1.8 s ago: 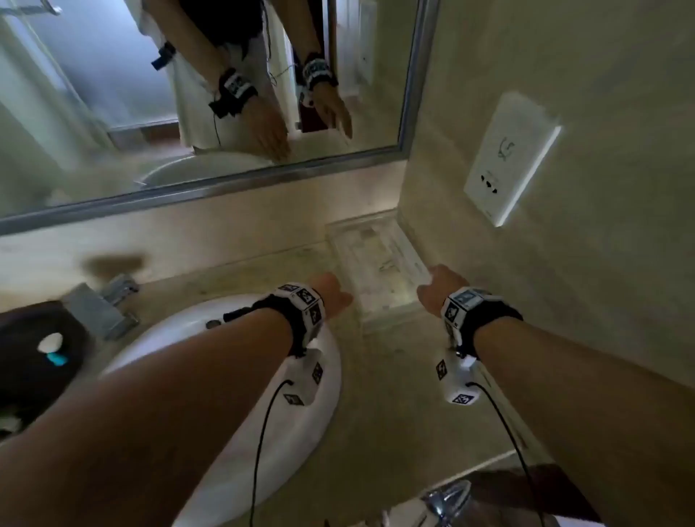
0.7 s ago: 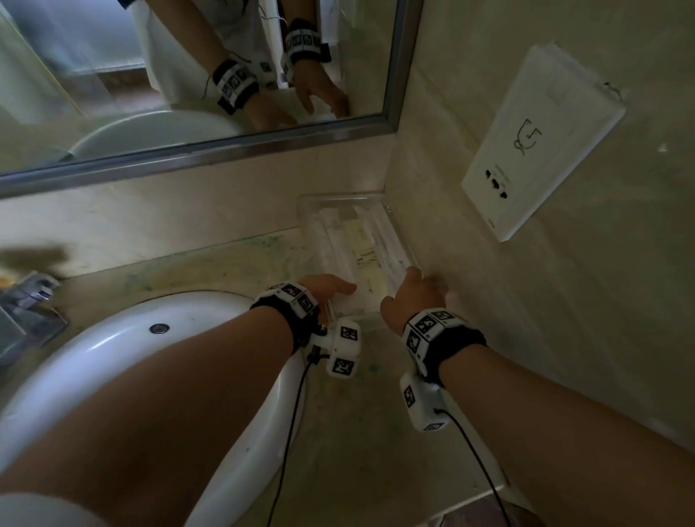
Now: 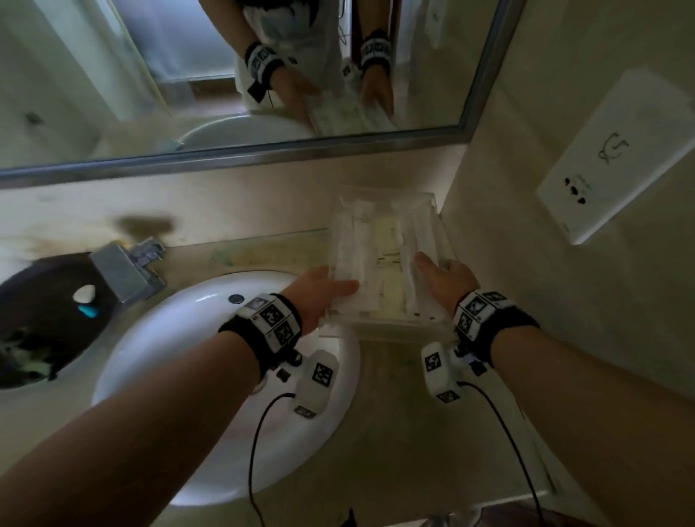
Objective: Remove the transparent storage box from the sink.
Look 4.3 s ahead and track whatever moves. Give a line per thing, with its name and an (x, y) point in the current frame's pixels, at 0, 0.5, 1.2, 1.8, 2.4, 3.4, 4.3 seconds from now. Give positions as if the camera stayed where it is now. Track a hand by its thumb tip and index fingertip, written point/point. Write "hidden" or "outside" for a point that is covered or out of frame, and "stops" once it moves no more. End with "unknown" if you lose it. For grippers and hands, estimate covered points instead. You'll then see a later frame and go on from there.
transparent plastic storage box: (384, 264) (257, 339) (42, 509) outside outside outside outside
left hand: (358, 286)/(357, 281) (204, 364)/(204, 365) outside outside outside outside (14, 487)/(20, 442)
right hand: (419, 250)/(435, 265) (287, 323)/(324, 321) (71, 483)/(141, 445) outside/(13, 488) outside/(45, 494) outside/(46, 490) (27, 503)/(94, 451)

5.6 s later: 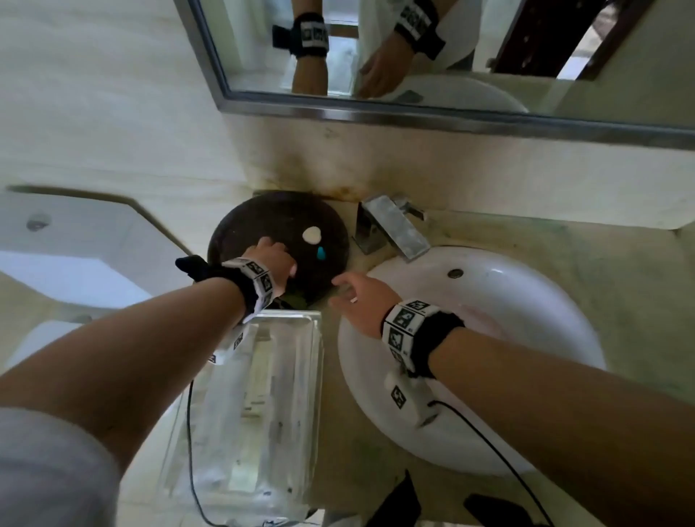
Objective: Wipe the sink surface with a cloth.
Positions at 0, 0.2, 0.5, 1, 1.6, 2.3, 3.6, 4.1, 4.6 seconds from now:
dark green cloth: (291, 297) (313, 284) (371, 284) (479, 278) (473, 226) (417, 215) (418, 210) (462, 217) (415, 211)
left hand: (280, 281)/(294, 277) (301, 272)/(303, 274) (363, 277)/(362, 271) (464, 261)/(447, 252) (464, 240)/(452, 228) (436, 229)/(408, 223) (417, 228)/(407, 217) (464, 227)/(452, 223) (410, 225)/(404, 224)
right hand: (330, 297)/(334, 280) (344, 293)/(348, 284) (397, 292)/(399, 283) (544, 309)/(544, 274) (538, 327)/(537, 277) (548, 308)/(523, 274) (548, 311)/(521, 274) stops

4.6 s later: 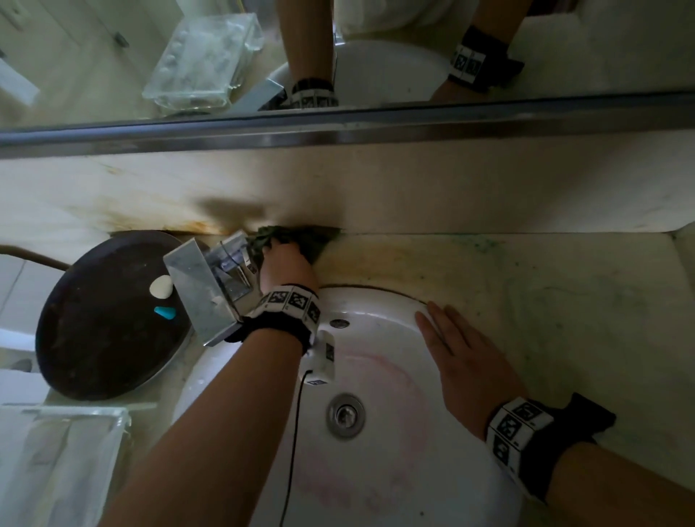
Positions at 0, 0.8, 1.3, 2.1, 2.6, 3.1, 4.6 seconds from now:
dark green cloth: (293, 240) (294, 239) (384, 250) (293, 239) (377, 247) (339, 252) (370, 261)
left hand: (289, 259)/(291, 254) (299, 251)/(292, 250) (376, 259)/(378, 240) (295, 253)/(286, 247) (373, 258)/(369, 242) (331, 271)/(333, 243) (354, 267)/(349, 270)

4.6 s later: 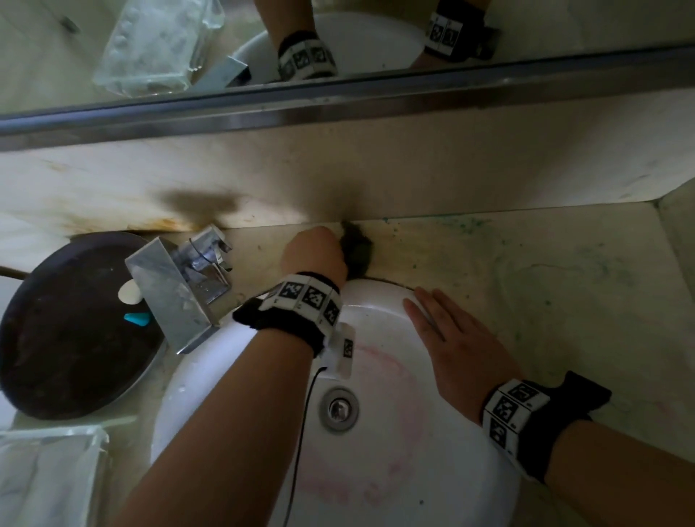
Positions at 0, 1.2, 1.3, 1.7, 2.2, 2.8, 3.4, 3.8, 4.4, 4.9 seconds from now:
dark green cloth: (354, 250) (401, 253) (388, 250) (275, 248) (276, 230) (404, 236) (377, 237) (432, 232) (395, 259) (374, 249)
left hand: (337, 256)/(332, 261) (391, 262)/(390, 265) (373, 256)/(371, 259) (267, 259)/(254, 248) (285, 247)/(279, 252) (400, 236)/(394, 227) (372, 232)/(374, 219) (423, 231)/(424, 229) (386, 264)/(385, 253) (370, 257)/(357, 247)
right hand: (444, 359)/(411, 303) (442, 361)/(412, 303) (444, 362)/(412, 304) (446, 362)/(412, 305) (445, 364)/(412, 305) (439, 365)/(413, 307) (442, 357)/(412, 304) (435, 362)/(412, 305) (437, 364)/(412, 305) (463, 371)/(431, 314)

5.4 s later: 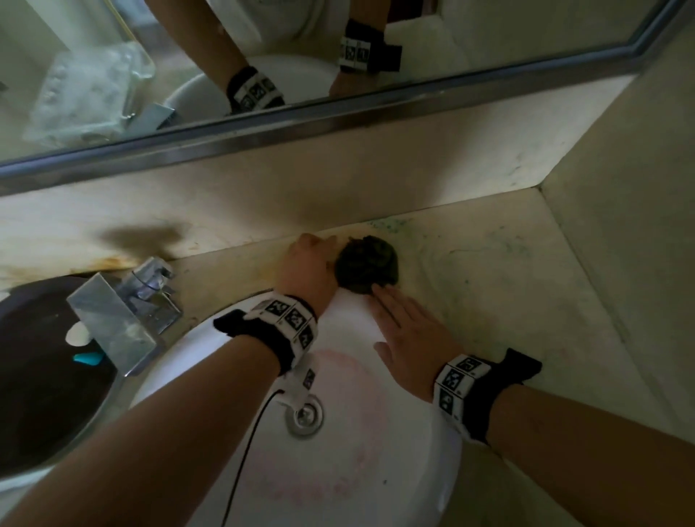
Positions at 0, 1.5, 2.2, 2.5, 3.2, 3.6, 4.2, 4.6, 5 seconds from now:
dark green cloth: (366, 264) (361, 244) (370, 244) (398, 239) (429, 314) (361, 277) (392, 236) (448, 224) (445, 235)
left hand: (334, 259)/(335, 235) (304, 269)/(305, 232) (341, 278)/(328, 260) (341, 280)/(327, 261) (341, 280)/(327, 262) (342, 278)/(331, 262) (341, 278)/(327, 252) stops
right hand: (378, 350)/(374, 302) (368, 261)/(356, 221) (384, 257)/(367, 223) (407, 256)/(396, 217) (437, 332)/(406, 308) (372, 308)/(339, 276) (388, 266)/(369, 226) (428, 247)/(431, 211) (425, 264)/(424, 225)

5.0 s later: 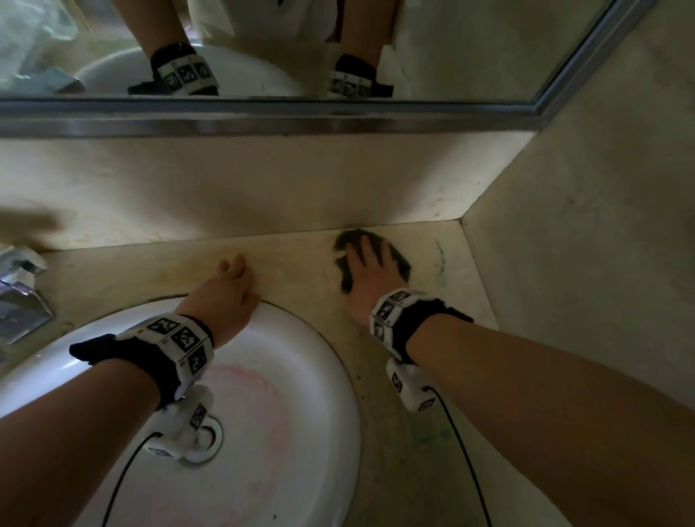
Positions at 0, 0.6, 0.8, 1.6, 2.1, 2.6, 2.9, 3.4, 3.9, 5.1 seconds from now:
dark green cloth: (369, 256) (381, 248) (428, 242) (434, 236) (470, 289) (406, 256) (319, 251) (357, 332) (319, 292) (400, 327)
left hand: (255, 290)/(248, 265) (308, 297)/(302, 248) (308, 296)/(301, 248) (321, 294)/(305, 248) (321, 295)/(304, 250) (320, 292)/(302, 249) (308, 283)/(292, 231) (303, 287)/(291, 249) (291, 274)/(293, 252) (298, 306)/(312, 270)
right hand: (347, 284)/(351, 244) (358, 269)/(357, 232) (403, 260)/(411, 227) (425, 270)/(422, 228) (452, 313)/(471, 280) (393, 284)/(397, 245) (313, 278)/(302, 244) (369, 355)/(337, 329) (308, 324)/(289, 284) (381, 353)/(384, 309)

